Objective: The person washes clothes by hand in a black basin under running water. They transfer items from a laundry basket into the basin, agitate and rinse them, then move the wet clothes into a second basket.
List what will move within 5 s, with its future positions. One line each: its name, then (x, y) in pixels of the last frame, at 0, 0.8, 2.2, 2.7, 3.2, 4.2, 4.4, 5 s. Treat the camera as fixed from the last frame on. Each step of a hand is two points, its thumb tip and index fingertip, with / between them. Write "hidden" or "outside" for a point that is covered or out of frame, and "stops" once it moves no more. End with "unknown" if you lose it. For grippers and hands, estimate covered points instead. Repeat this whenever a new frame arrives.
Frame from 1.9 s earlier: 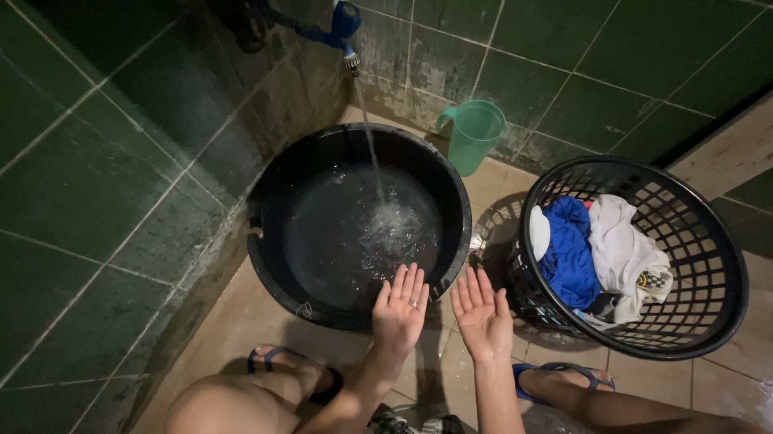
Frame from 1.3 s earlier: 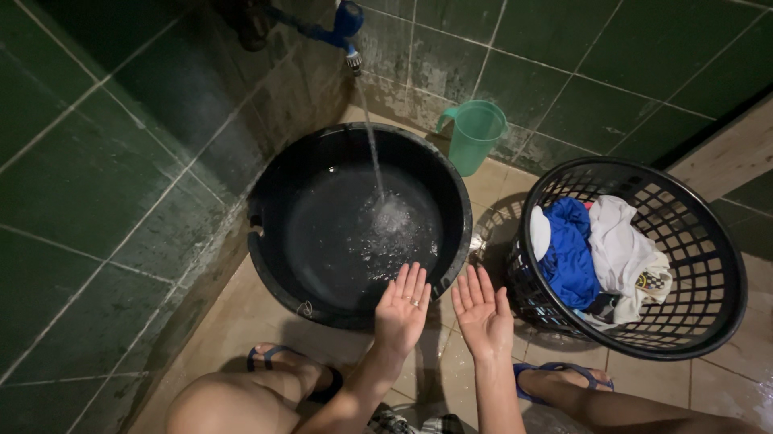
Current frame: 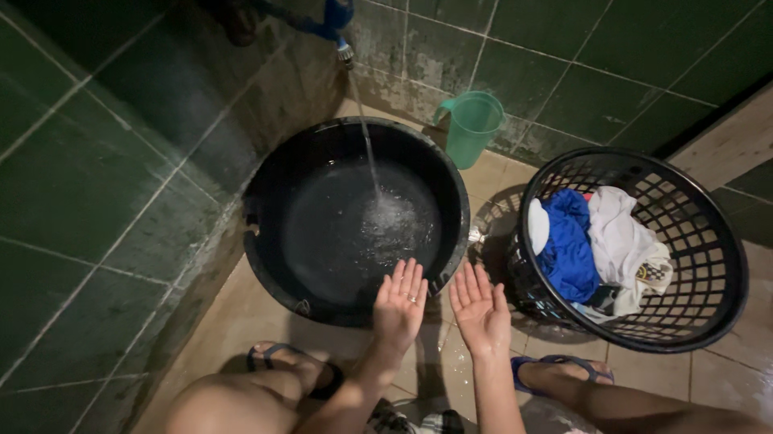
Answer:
black plastic basin: (356, 221) (356, 221) (348, 214) (385, 227) (423, 246) (397, 236) (407, 231) (407, 231)
black laundry basket: (630, 250) (648, 261) (715, 293) (715, 293) (715, 293) (715, 293) (715, 293) (675, 273)
left hand: (386, 278)/(404, 260) (537, 237)/(526, 212) (288, 290)/(277, 293) (332, 302)/(318, 304) (372, 318)/(354, 319) (322, 278)/(305, 272) (352, 253)/(355, 236) (501, 217)/(508, 224)
right hand: (500, 284)/(477, 266) (544, 293)/(532, 282) (438, 235)/(455, 232) (476, 250)/(492, 249) (530, 269)/(551, 264) (541, 290)/(546, 279) (615, 278)/(661, 268) (554, 269)/(566, 261)

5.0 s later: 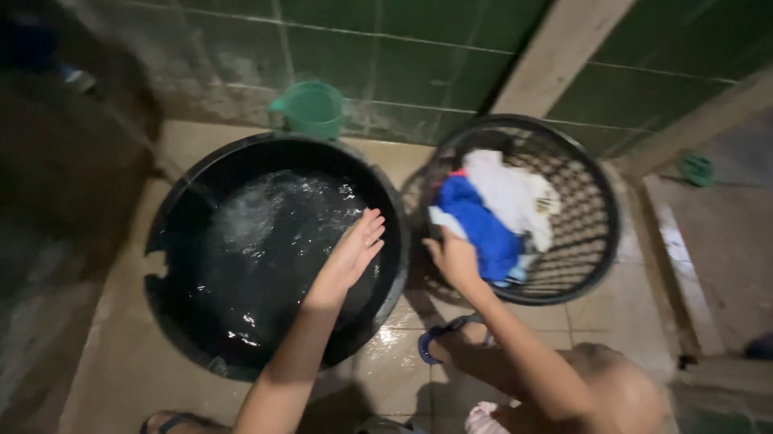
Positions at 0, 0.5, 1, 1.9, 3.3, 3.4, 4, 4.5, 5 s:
black laundry basket: (522, 211) (501, 209) stops
small white garment: (501, 189) (492, 183) (383, 197) (41, 344) stops
royal blue and white garment: (478, 227) (478, 227) (478, 227) (464, 216) (247, 242) (242, 243) (227, 279) (234, 296) (178, 303)
large black garment: hidden hidden hidden hidden (294, 302) (298, 305) (406, 204) (372, 174) (366, 189)
left hand: (363, 213)/(376, 213) (377, 227)/(385, 225) (367, 214)/(357, 196) (328, 238)/(329, 229) (220, 222)/(236, 206) (214, 222)/(232, 203) (187, 294)/(201, 272) (198, 302)/(215, 287) (159, 298)/(167, 274)
right hand: (432, 240)/(440, 227) (472, 208)/(474, 202) (440, 150)/(433, 137) (482, 196)/(492, 183) (290, 302)/(306, 275) (299, 280)/(304, 258) (459, 101)/(447, 90) (429, 84)/(412, 75) (400, 120)/(387, 123)

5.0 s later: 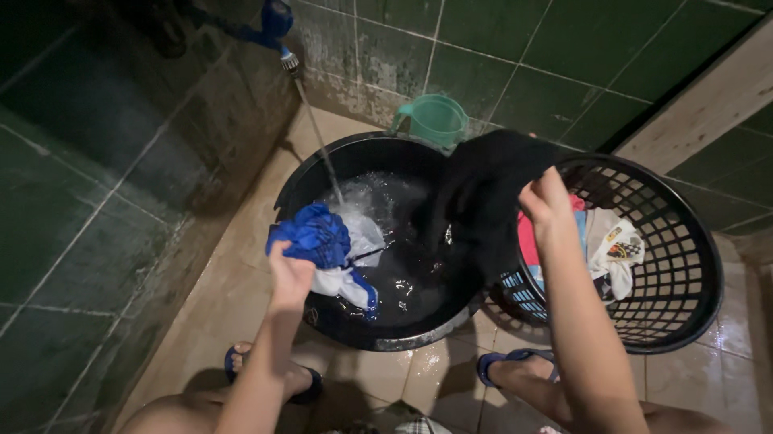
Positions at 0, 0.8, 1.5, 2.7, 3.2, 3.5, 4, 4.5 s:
royal blue and white garment: (318, 246) (338, 249) (363, 245) (397, 228) (392, 228) (366, 225) (331, 247) (349, 249)
large black garment: (486, 199) (370, 300) stops
black garment with grey waistband: hidden hidden hidden hidden hidden (393, 264) (398, 245) (526, 187)
left hand: (289, 240)/(299, 222) (305, 217)/(331, 209) (285, 200)/(330, 204) (367, 234)/(373, 232) (369, 220)/(375, 220) (342, 215)/(346, 219) (305, 230)/(307, 237) (250, 259)/(261, 264)
right hand: (539, 144)/(525, 144) (339, 262)/(334, 250) (412, 205)/(404, 207) (409, 242)/(416, 221) (377, 254)/(393, 245) (370, 247)/(376, 237) (411, 203)/(407, 208) (606, 140)/(584, 146)

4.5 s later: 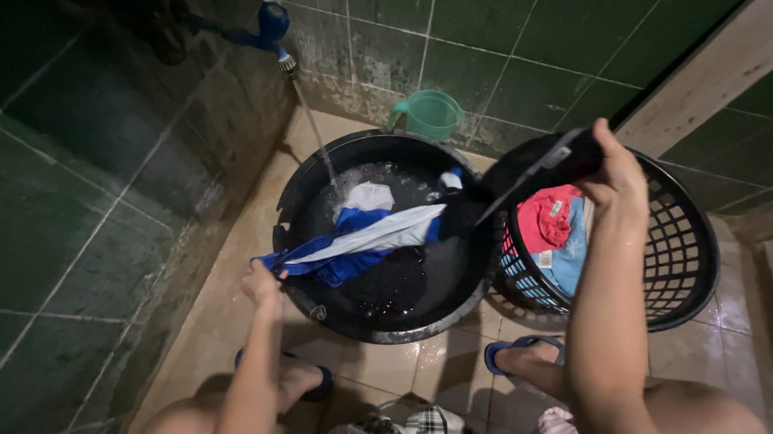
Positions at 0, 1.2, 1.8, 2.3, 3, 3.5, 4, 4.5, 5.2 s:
royal blue and white garment: (353, 245) (318, 250) (320, 245) (353, 241) (420, 266) (410, 234) (536, 137) (478, 174) (484, 197)
black garment with grey waistband: (525, 175) (624, 126) (399, 205) (402, 201) (402, 201) (402, 201) hidden hidden hidden
red garment: (546, 217) (546, 217) (546, 217) (546, 217) (546, 217) (546, 217) (546, 217) (544, 221) (574, 179)
left hand: (256, 259)/(266, 264) (255, 256)/(266, 257) (297, 247)/(301, 232) (328, 225)/(357, 229) (406, 277)/(419, 257) (316, 221)/(333, 216) (336, 135)/(338, 128) (428, 163)/(415, 162) (377, 220)/(378, 226)
right hand: (603, 124)/(581, 131) (728, 49)/(725, 52) (397, 205)/(399, 204) (358, 277)/(349, 267) (371, 269)/(373, 252) (444, 248)/(436, 248) (586, 183)/(576, 174) (540, 238)/(572, 235) (583, 178)/(586, 178)

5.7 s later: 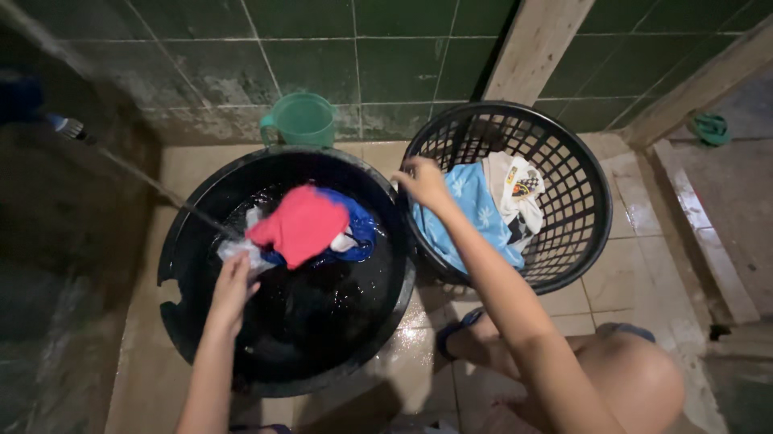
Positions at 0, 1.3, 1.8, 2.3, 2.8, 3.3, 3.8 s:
light blue palm-print garment: (469, 217) (371, 172) (236, 290) stops
cream printed shirt: (516, 190) hidden (297, 239) (309, 229) stops
grey and striped clothes bundle: hidden (446, 256) (446, 256) (490, 199) (494, 187) (487, 199) (536, 98)
left hand: (245, 258)/(249, 252) (238, 278)/(252, 268) (208, 300)/(212, 294) (453, 221)/(409, 193) (437, 228)/(407, 198) (430, 220)/(406, 190) (378, 236)/(358, 230)
right hand: (393, 176)/(403, 167) (430, 131)/(438, 73) (301, 287)/(307, 273) (485, 178)/(495, 168) (473, 254)/(480, 207) (492, 216)/(496, 192) (581, 121)/(596, 79)

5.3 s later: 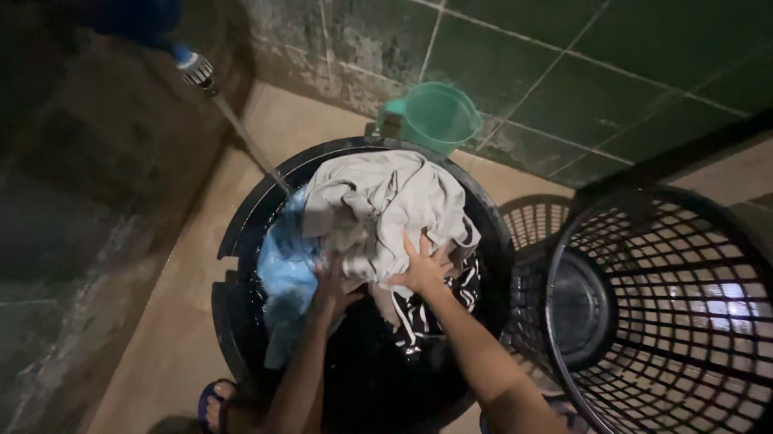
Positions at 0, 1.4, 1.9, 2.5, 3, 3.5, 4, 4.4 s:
black laundry basket: (658, 313) (658, 313) (658, 313) (658, 313) (672, 337) (665, 337) (678, 340) (678, 340)
left hand: (364, 296)/(340, 249) (375, 332)/(350, 294) (363, 286)/(353, 280) (360, 309)/(363, 291) (379, 266)/(391, 254) (377, 265)/(390, 250) (444, 291)/(449, 283) (427, 291)/(448, 287)
right hand: (389, 287)/(403, 232) (400, 321)/(419, 282) (410, 339)/(420, 305) (460, 322)/(457, 315) (536, 323)/(547, 299) (540, 340)/(550, 313) (475, 305)/(469, 291) (449, 323)/(440, 303)

